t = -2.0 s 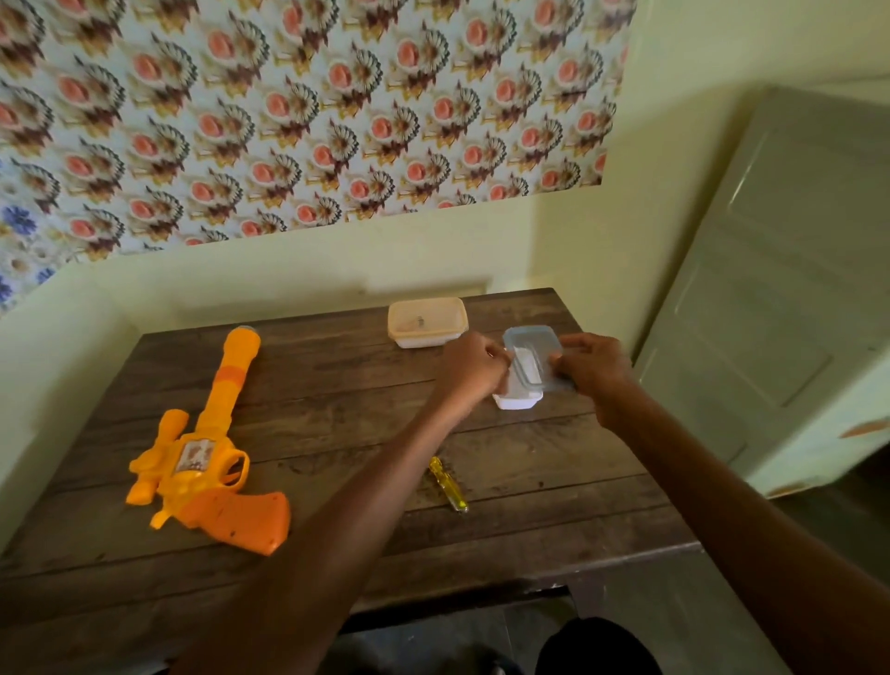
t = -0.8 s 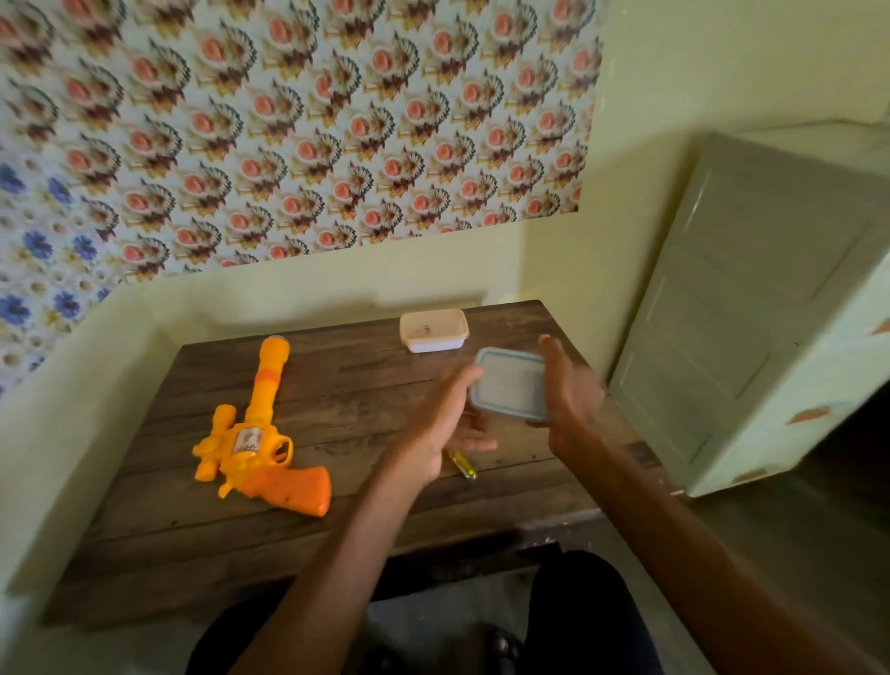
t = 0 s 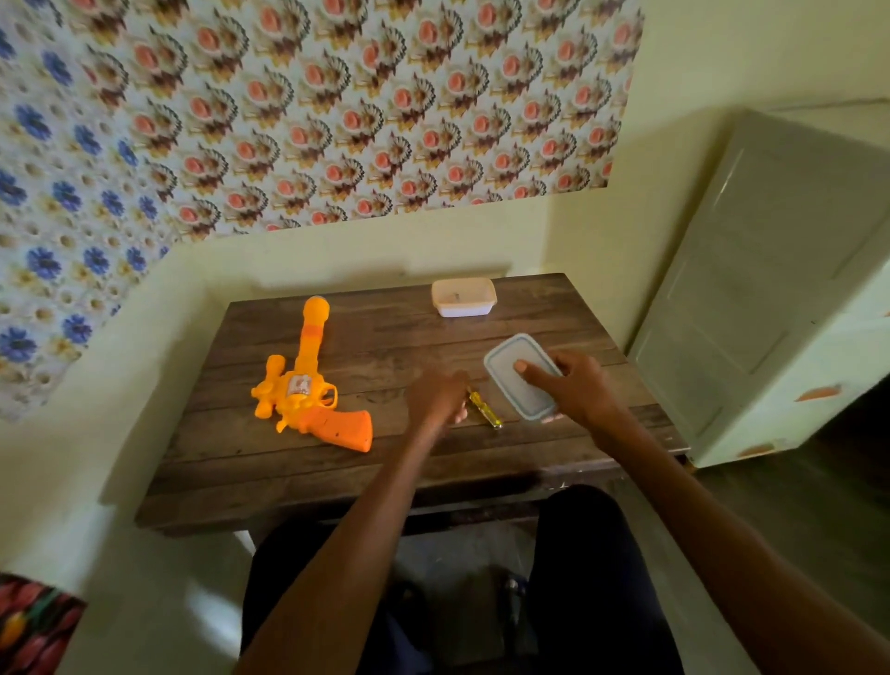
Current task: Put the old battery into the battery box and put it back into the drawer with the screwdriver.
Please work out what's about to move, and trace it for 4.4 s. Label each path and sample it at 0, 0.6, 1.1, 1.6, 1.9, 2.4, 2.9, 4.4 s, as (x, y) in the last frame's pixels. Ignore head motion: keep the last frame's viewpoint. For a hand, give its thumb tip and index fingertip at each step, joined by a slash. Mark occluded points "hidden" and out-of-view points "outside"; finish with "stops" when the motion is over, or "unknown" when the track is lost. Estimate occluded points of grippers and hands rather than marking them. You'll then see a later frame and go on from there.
small plastic box with blue lid: (523, 376) (530, 358) (485, 283) (488, 184) (509, 72) outside outside outside
plastic battery box with peach lid: (463, 296) (463, 296) (454, 295) (454, 199) (470, 110) (521, 26) (682, 18) outside
yellow screwdriver: (484, 409) (458, 369) (426, 302) (414, 203) (433, 127) (479, 34) (637, 6) outside
left hand: (464, 372)/(467, 399) (456, 363)/(462, 362) (444, 293)/(437, 304) (438, 187)/(438, 197) (469, 86)/(442, 124) outside/(493, 15) outside outside
right hand: (516, 366)/(526, 371) (524, 340)/(524, 351) (481, 271)/(486, 278) (483, 166)/(488, 172) (503, 55)/(497, 60) outside outside outside

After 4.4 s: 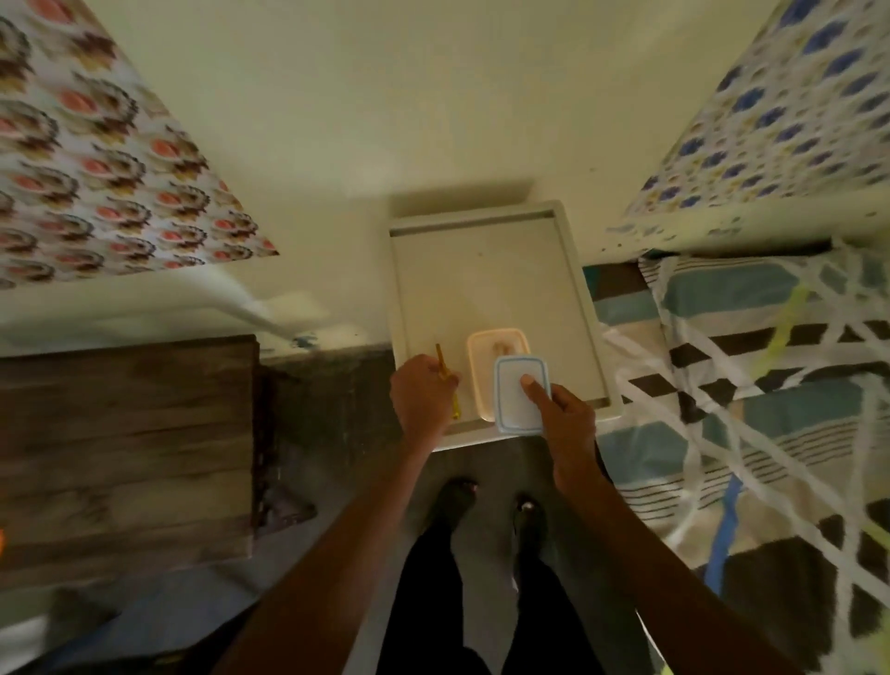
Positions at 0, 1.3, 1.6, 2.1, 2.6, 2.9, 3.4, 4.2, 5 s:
small plastic box with blue lid: (521, 394) (561, 353) (561, 353) (561, 353) (561, 353) (561, 353) (560, 354) (574, 490) (522, 406)
plastic battery box with peach lid: (489, 366) (489, 366) (489, 366) (489, 366) (489, 366) (489, 366) (489, 366) (521, 509) (485, 416)
white ribbed cabinet flap with orange handle: hidden (497, 432) (497, 432) (483, 430) (525, 488) (518, 445) (506, 440) stops
left hand: (458, 370)/(444, 371) (461, 440)/(462, 434) (501, 484)/(491, 459) (495, 499)/(489, 461) (540, 559)/(538, 534) (515, 481)/(515, 459) (493, 389)/(466, 385) (515, 541)/(501, 528) (468, 421)/(459, 412)
right hand: (523, 382)/(526, 394) (573, 433)/(569, 426) (557, 453)/(555, 413) (567, 452)/(558, 411) (584, 450)/(560, 414) (574, 454)/(557, 415) (577, 365)/(582, 383) (596, 509)/(596, 503) (538, 414)/(543, 407)

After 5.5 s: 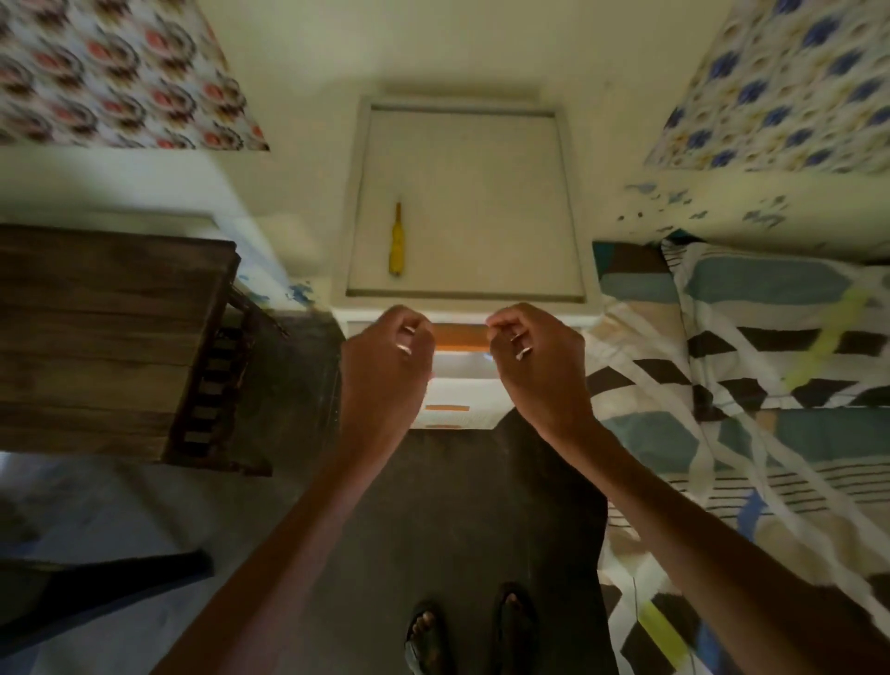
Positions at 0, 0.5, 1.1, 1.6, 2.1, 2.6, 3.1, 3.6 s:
yellow screwdriver: (396, 244) (404, 262) (394, 389) (401, 346) (410, 352) hidden hidden hidden
white ribbed cabinet flap with orange handle: (460, 337) (460, 337) (460, 337) (460, 337) (460, 337) (470, 346) (462, 416) (448, 342)
left hand: (430, 329)/(432, 335) (391, 282)/(388, 296) (393, 411)/(398, 415) (399, 353)/(405, 355) (429, 374)/(431, 370) (463, 356)/(462, 339) (467, 485)/(460, 475) (451, 413)/(448, 362)
right hand: (495, 329)/(492, 330) (465, 318)/(469, 301) (459, 336)/(469, 301) (457, 324)/(468, 299) (494, 320)/(480, 298) (517, 322)/(497, 297) (511, 330)/(498, 295) (508, 371)/(501, 300)

